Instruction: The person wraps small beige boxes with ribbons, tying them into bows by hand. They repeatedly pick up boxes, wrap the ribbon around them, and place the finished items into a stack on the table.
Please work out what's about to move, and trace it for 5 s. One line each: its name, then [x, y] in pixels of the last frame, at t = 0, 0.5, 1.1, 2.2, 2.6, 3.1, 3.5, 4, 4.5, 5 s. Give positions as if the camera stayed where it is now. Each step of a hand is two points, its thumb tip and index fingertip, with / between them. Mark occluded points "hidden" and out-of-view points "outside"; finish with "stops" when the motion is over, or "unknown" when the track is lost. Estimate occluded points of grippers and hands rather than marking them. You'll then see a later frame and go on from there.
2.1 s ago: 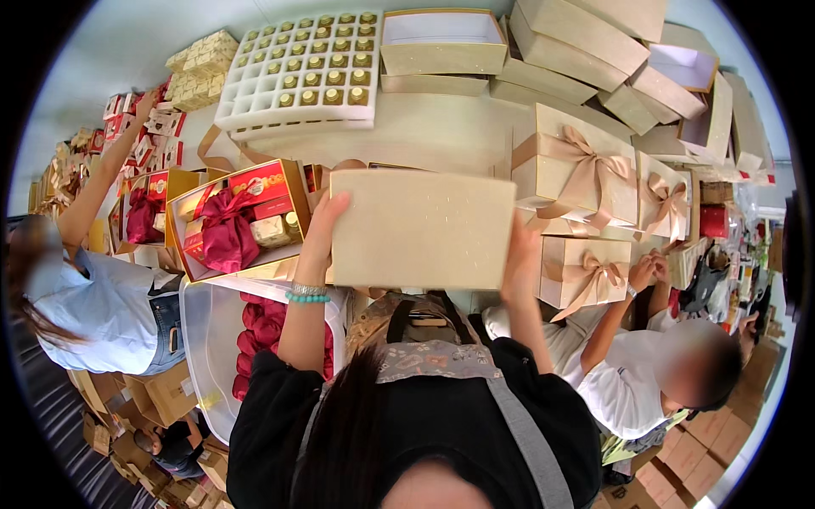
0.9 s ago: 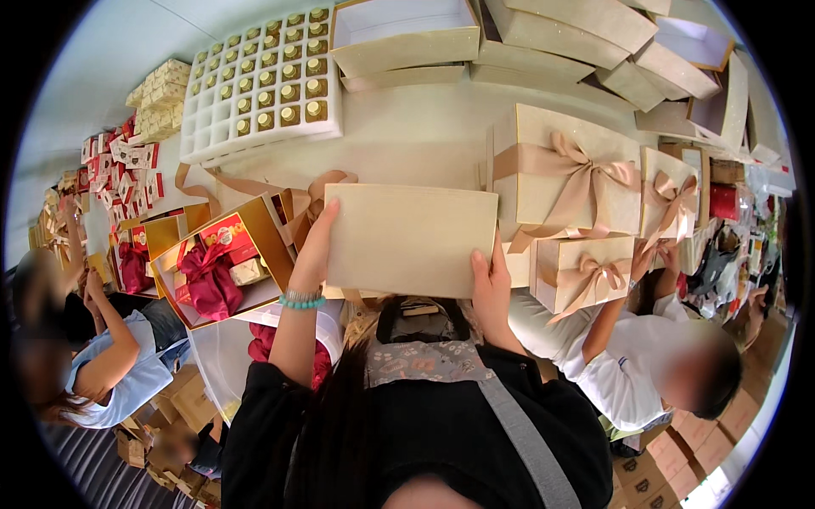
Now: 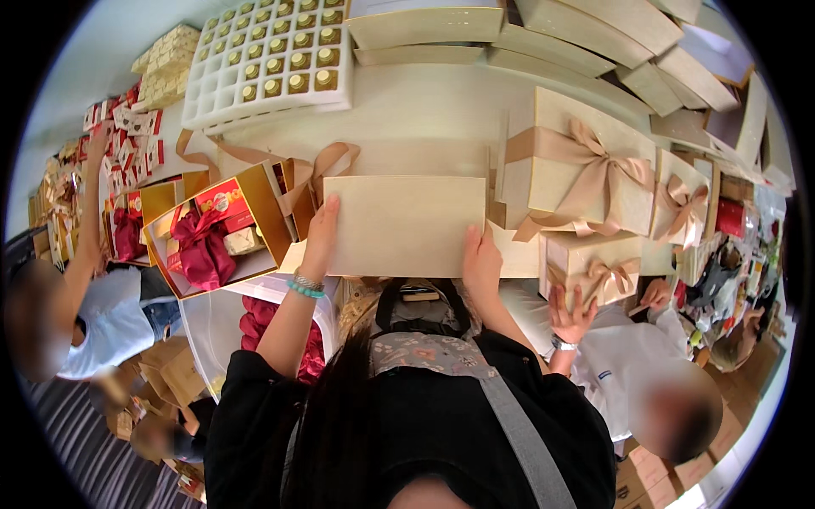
beige box lid: [404, 227] [413, 217] [380, 194] stops
beige box lid: [424, 22] [424, 22] [267, 154] [244, 247] [292, 286] [384, 255] [381, 262] [389, 241] [380, 263] [380, 263]
beige box lid: [420, 56] [420, 56] [420, 56] [420, 56] [420, 56] [420, 56] [420, 56] [420, 56] [420, 22] [303, 20]
gold gift box with red pouch: [138, 227] [138, 227] [138, 227] [138, 227] [138, 227] [138, 227] [138, 227] [138, 227] [138, 227] [296, 205]
left hand: [335, 199]/[347, 203] [347, 205]/[343, 192] [174, 334]/[119, 282] [159, 265]/[179, 236] [171, 302]/[194, 256] [238, 238]/[296, 211] [279, 252]/[307, 236] [312, 240]/[332, 217] [336, 301]/[329, 298] [251, 209]/[257, 210]
right hand: [471, 229]/[483, 218] [460, 220]/[474, 203] [238, 44]/[274, 53] [356, 177]/[312, 174] [499, 218]/[426, 165] [517, 221]/[489, 196] [472, 241]/[472, 210] [477, 232]/[482, 221] [452, 43]/[460, 35] outside

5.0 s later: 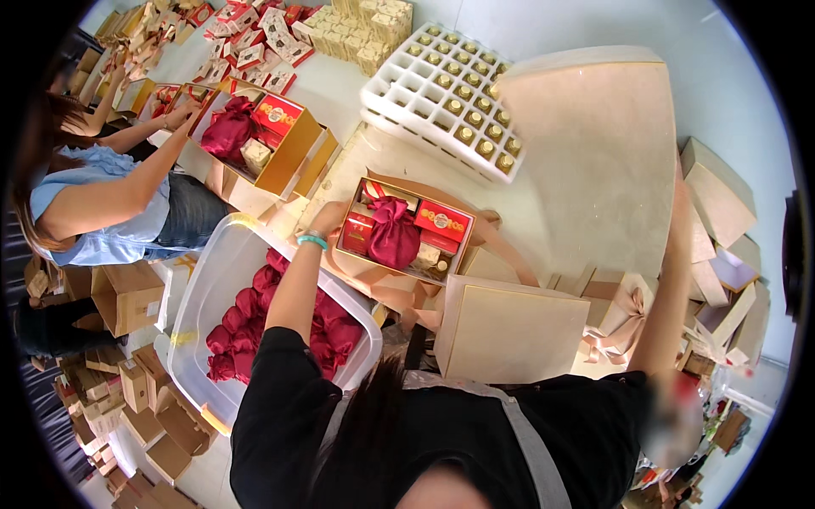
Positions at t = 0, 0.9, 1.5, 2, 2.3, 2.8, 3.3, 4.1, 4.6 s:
beige box lid: [516, 333] [516, 333] [516, 333] [516, 333] [516, 333] [514, 307] [513, 286] hidden hidden
beige box lid: [592, 159] [407, 222] [393, 171] [386, 183] [392, 187] [583, 328] [526, 367] [605, 186] [608, 140]
left hand: [351, 205]/[350, 209] [336, 207]/[349, 210] [316, 181]/[332, 187] [326, 193]/[332, 197] [330, 194]/[343, 196] [390, 357]/[397, 289] [429, 320]/[421, 298] [538, 194]/[535, 191] [560, 168]/[559, 181]
right hand: [668, 160]/[652, 173] [475, 169]/[463, 188] [458, 141]/[436, 158] [436, 167]/[437, 172] [440, 170]/[431, 182] [640, 327]/[628, 294] [581, 398]/[566, 381] [557, 261]/[547, 254] [555, 227]/[564, 232]

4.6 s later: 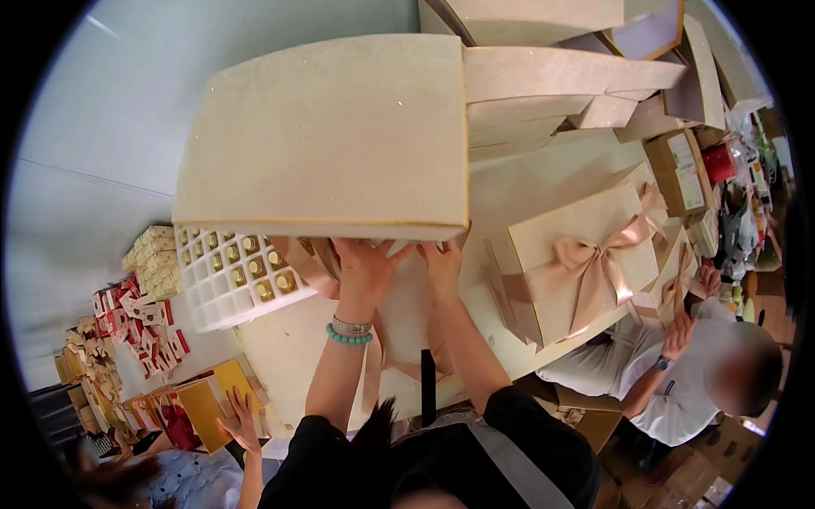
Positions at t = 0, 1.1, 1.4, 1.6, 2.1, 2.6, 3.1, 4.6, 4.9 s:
beige box lid: hidden [418, 181] [382, 170] [375, 160] [358, 204] stops
beige box lid: hidden [388, 174] [360, 159] [337, 151] [336, 174] stops
beige box lid: [325, 137] [268, 142] [251, 124] [244, 102] [276, 284] stops
beige box lid: [528, 20] [528, 20] [528, 20] [528, 20] [528, 20] outside hidden [418, 428] [410, 432]
gold gift box with red pouch: [194, 415] [194, 415] [194, 415] [194, 415] [194, 415] [282, 396] [403, 381] hidden hidden
left hand: [331, 229]/[368, 208] [358, 245]/[398, 231] [330, 179]/[381, 175] [325, 169]/[387, 173] [282, 484]/[255, 481] [309, 451]/[302, 459] [470, 422]/[464, 427] [369, 414]/[377, 404] [360, 400]/[375, 391]
right hand: [423, 237]/[443, 218] [406, 203]/[411, 178] [393, 201]/[407, 176] [428, 398]/[413, 382] outside outside unknown

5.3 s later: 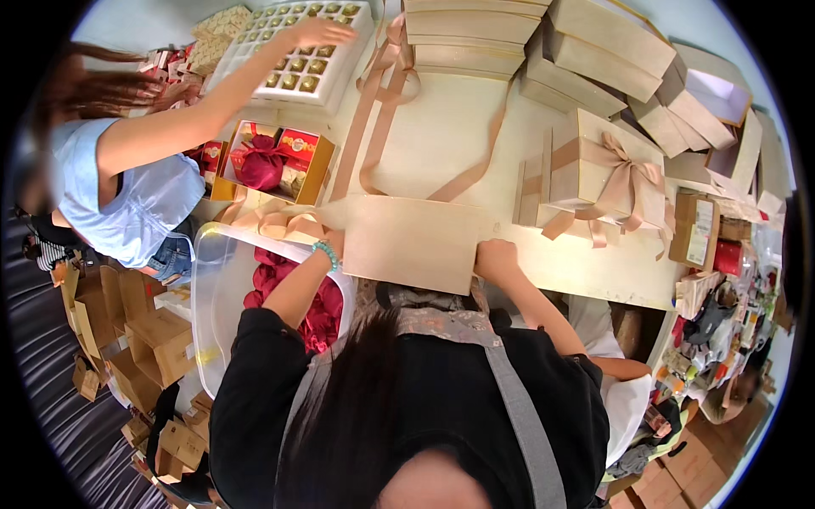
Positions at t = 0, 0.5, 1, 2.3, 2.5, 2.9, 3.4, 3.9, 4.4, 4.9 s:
champagne satin ribbon: [334, 239] [499, 266] [495, 262] [374, 247] [391, 245] [404, 233] [405, 231] [387, 234] [380, 233] [390, 237]
left hand: [369, 241]/[373, 231] [354, 254]/[354, 250] [282, 220]/[281, 234] [346, 224]/[358, 222] [367, 240]/[368, 232] [294, 272]/[296, 270] [374, 248]/[368, 242] [369, 239]/[366, 235] [337, 260]/[340, 258] [371, 284]/[374, 283]
right hand: [486, 260]/[487, 260] [503, 266]/[506, 275] [537, 272]/[549, 278] [447, 256]/[433, 250] [442, 242]/[420, 215] [510, 224]/[510, 218] [443, 223]/[440, 214] [400, 213]/[398, 217] [389, 246]/[394, 242] [381, 255]/[403, 249]

